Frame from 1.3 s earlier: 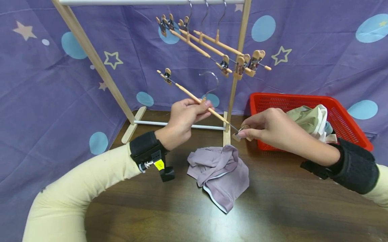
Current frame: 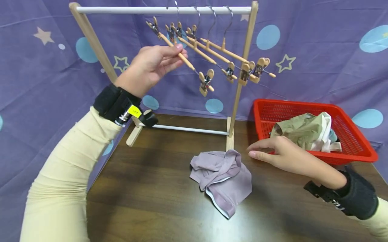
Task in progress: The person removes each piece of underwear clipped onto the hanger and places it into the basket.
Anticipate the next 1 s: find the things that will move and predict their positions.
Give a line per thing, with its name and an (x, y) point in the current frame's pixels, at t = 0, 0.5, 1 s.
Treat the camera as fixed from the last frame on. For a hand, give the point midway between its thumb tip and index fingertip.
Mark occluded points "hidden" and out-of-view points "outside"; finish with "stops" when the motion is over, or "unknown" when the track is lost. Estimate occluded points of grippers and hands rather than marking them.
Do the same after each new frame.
wooden clip hanger: (177, 51) (175, 43) (180, 42)
left hand: (178, 49) (174, 38) (178, 38)
right hand: (244, 154) (238, 160) (231, 164)

